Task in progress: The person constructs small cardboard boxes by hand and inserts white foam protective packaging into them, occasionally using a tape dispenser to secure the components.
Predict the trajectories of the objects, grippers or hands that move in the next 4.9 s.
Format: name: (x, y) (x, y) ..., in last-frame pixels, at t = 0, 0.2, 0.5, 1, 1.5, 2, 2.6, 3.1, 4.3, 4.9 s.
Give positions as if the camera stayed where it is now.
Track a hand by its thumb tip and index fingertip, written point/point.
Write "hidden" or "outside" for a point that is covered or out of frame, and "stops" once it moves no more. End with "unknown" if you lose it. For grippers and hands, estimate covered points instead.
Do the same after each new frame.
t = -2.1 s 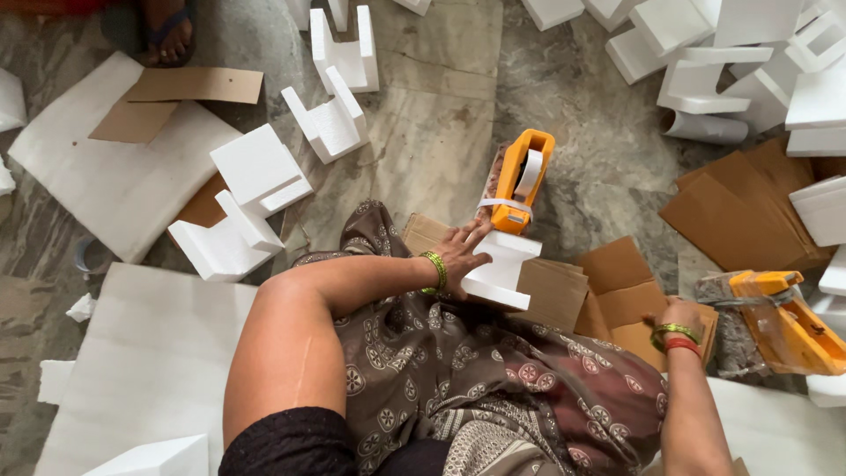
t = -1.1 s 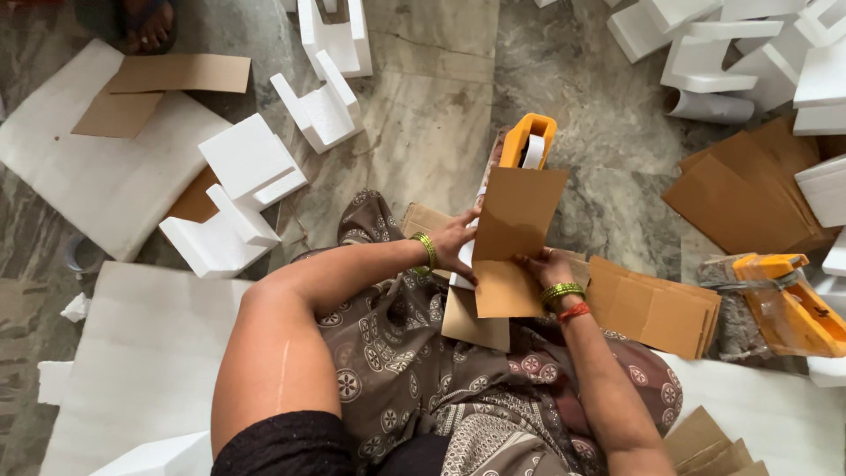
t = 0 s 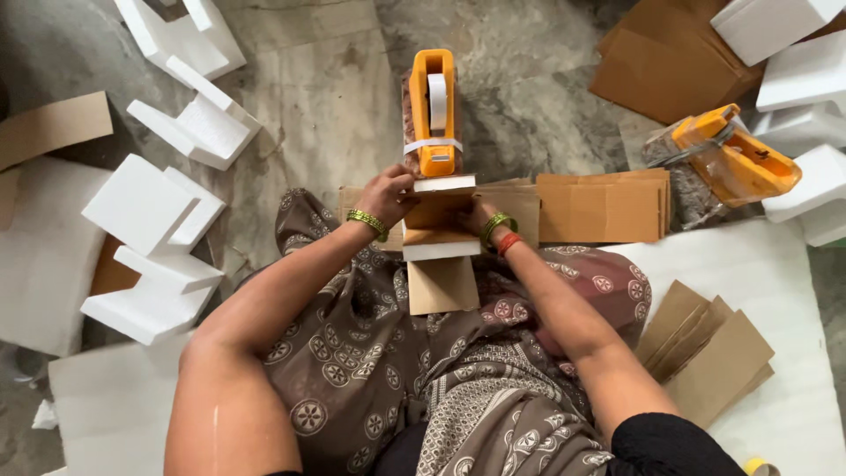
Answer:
white U-shaped foam piece: (443, 231) (443, 232) (441, 228) (438, 233) (439, 228) (438, 201) (439, 209) (432, 224) stops
orange-brown creased cardboard liner: (439, 218) (439, 217) (437, 217) (434, 223) (434, 217) (440, 217) (421, 230) (417, 226) (429, 219) (425, 218)
left hand: (418, 199)/(408, 191) (417, 200)/(419, 184) (423, 198)/(427, 164) (418, 205)/(428, 176) (414, 197)/(431, 174) (422, 198)/(437, 169) (434, 206)/(437, 177) (416, 204)/(428, 180) (420, 197)/(430, 177) (415, 193)/(431, 173)
right hand: (450, 214)/(462, 202) (451, 213)/(463, 207) (443, 215)/(463, 207) (438, 220)/(466, 213) (450, 229)/(460, 222) (435, 246)/(430, 239) (389, 237)/(397, 225) (424, 237)/(422, 222) (444, 164)/(449, 168) (452, 215)/(452, 217)

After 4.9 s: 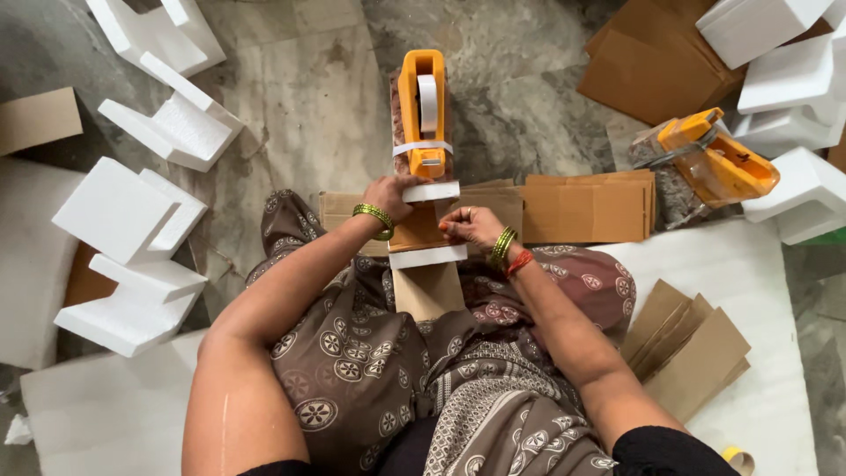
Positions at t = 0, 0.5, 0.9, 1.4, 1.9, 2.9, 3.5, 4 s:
white U-shaped foam piece: (428, 235) (431, 236) (424, 251) (429, 243) (447, 239) (455, 223) (454, 227) (457, 245)
orange-brown creased cardboard liner: (420, 227) (426, 232) (420, 245) (425, 235) (443, 231) (435, 234) (438, 238) (455, 239)
tan cardboard strip: (428, 288) (431, 295) (421, 304) (427, 295) (437, 293) (444, 292) (444, 295) (451, 297)
left hand: (410, 203)/(425, 183) (408, 210)/(425, 191) (403, 219)/(422, 199) (410, 213)/(425, 193) (432, 211)/(433, 189) (439, 210)/(447, 188) (443, 218)/(447, 192) (441, 221)/(442, 200)
right hand: (446, 223)/(445, 225) (451, 211)/(463, 198) (457, 186)/(452, 182) (435, 179)/(437, 176) (459, 160)/(466, 159) (442, 232)/(442, 236) (448, 230)/(448, 221) (442, 175)/(450, 179)

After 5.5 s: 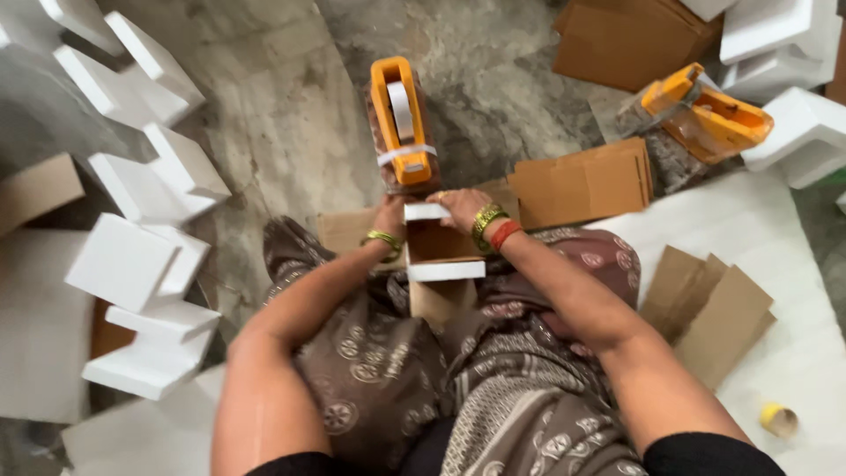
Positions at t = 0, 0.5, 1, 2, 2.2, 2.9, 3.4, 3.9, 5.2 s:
white U-shaped foam piece: (442, 247) (447, 234) (440, 218) (418, 244) (418, 242) (418, 242) (419, 243) (416, 246) (439, 234)
orange-brown creased cardboard liner: (438, 242) (448, 231) (439, 221) (414, 240) (414, 240) (413, 240) (415, 240) (413, 242) (434, 231)
tan cardboard strip: (442, 299) (429, 279) (403, 211) hidden hidden hidden hidden hidden hidden
left hand: (414, 211)/(410, 195) (401, 227)/(389, 228) (429, 236)/(396, 185) (397, 220)/(412, 195) (399, 221)/(415, 195) (403, 217)/(413, 195) (400, 219)/(415, 197) (396, 224)/(409, 201) (417, 215)/(417, 190)
right hand: (444, 225)/(433, 202) (462, 215)/(468, 193) (454, 212)/(484, 216) (427, 193)/(425, 178) (418, 154)/(423, 157) (437, 219)/(436, 219) (434, 232)/(447, 214) (447, 184)/(449, 182) (403, 141)/(415, 149)

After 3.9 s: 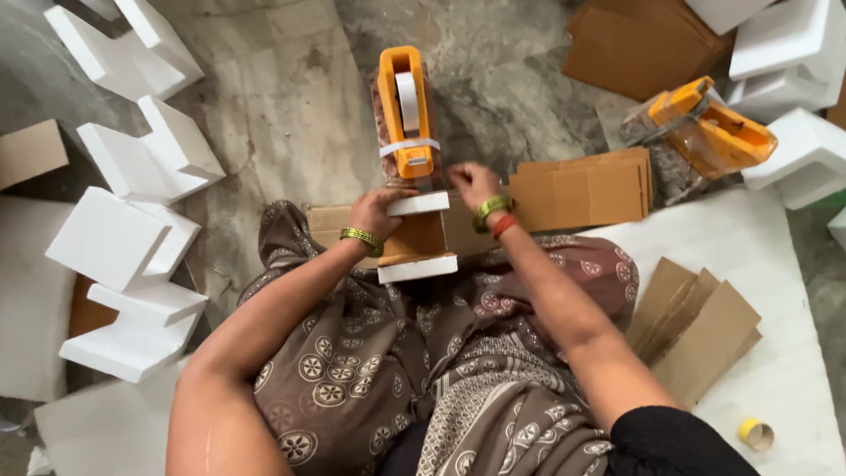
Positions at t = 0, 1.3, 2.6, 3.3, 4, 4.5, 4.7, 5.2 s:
white U-shaped foam piece: (418, 241) (442, 229) (445, 243) (444, 244) (448, 240) (451, 230) (453, 221) (448, 194)
orange-brown creased cardboard liner: (415, 237) (437, 227) (433, 242) (440, 240) (444, 237) (449, 221) (449, 216) (452, 213)
left hand: (398, 216)/(414, 194) (421, 209)/(423, 183) (427, 222)/(429, 196) (426, 222)/(416, 199) (427, 215)/(423, 192) (415, 223)/(405, 208) (424, 212)/(418, 202) (418, 198)/(409, 175)
right hand: (454, 178)/(456, 175) (412, 129)/(423, 139) (445, 219)/(445, 222) (416, 174)/(423, 180) (439, 174)/(447, 174) (475, 220)/(471, 188) (479, 211)/(492, 185) (496, 215)/(487, 181)

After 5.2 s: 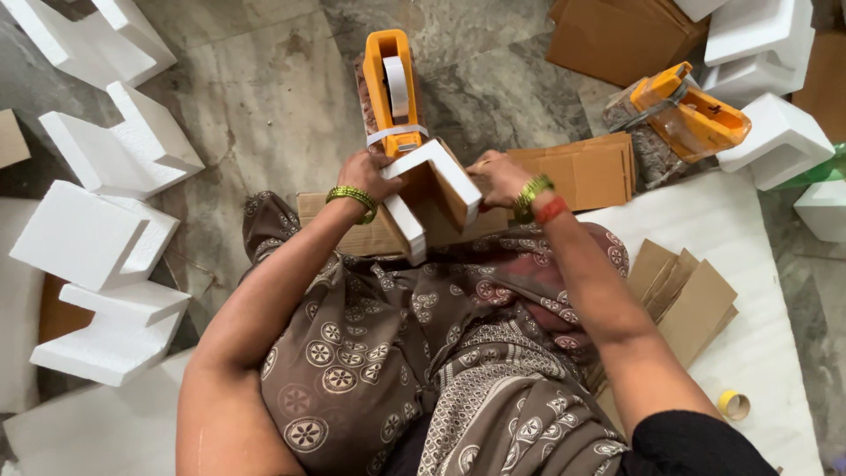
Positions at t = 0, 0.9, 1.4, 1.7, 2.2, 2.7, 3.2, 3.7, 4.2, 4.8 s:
white U-shaped foam piece: (428, 178) (407, 185) (418, 181) (421, 181) (419, 180) (418, 193) (417, 195) (416, 206) (404, 191) hidden
orange-brown creased cardboard liner: (434, 198) (416, 215) (413, 205) (415, 198) (415, 200) (420, 216) (421, 217) (417, 228) (413, 218) hidden
tan cardboard strip: (452, 153) (454, 173) (455, 184) (459, 186) (457, 189) hidden hidden hidden hidden hidden
left hand: (398, 183)/(389, 161) (395, 179)/(395, 158) (397, 182)/(396, 161) (397, 188)/(398, 165) (395, 189)/(397, 165) (397, 199)/(396, 175) (398, 202)/(392, 180) (396, 212)/(388, 159) (343, 153)/(331, 138) (218, 136)/(193, 107)
right hand: (477, 199)/(467, 166) (417, 167)/(417, 172) (420, 216)/(420, 212) (420, 210)/(418, 202) (399, 208)/(408, 193) (415, 143)/(414, 145) (402, 151)/(407, 158) (403, 180)/(418, 171) (423, 192)/(419, 171) (268, 41)/(234, 7)

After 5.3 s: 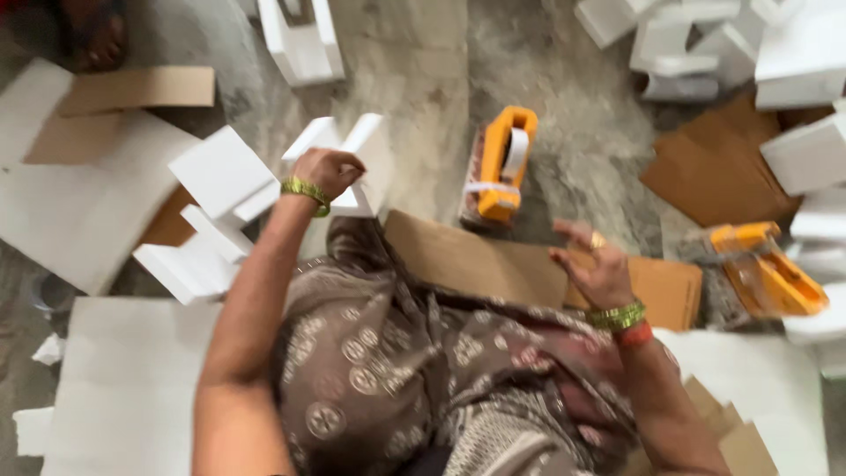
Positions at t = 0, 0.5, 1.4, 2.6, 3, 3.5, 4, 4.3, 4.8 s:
white U-shaped foam piece: (341, 159) (586, 253) (571, 251) (508, 259) (493, 257) (488, 256) (481, 261) stops
tan cardboard strip: (476, 262) (476, 262) (458, 262) (446, 252) (440, 252) (543, 277) (537, 277) (537, 276) (520, 277)
left hand: (361, 173)/(361, 170) (456, 219)/(470, 214) (391, 256)/(374, 238) (404, 241)/(396, 223) (416, 252)/(413, 236) (464, 267)/(454, 232) (466, 266)/(449, 246) (466, 268)/(454, 244) (464, 267)/(450, 251)
right hand: (554, 254)/(559, 226) (579, 276)/(601, 260) (529, 259)/(549, 247) (474, 278)/(491, 246) (458, 275)/(473, 248) (463, 278)/(467, 250) (560, 282)/(570, 278) (556, 284)/(570, 283) (520, 263)/(525, 246)

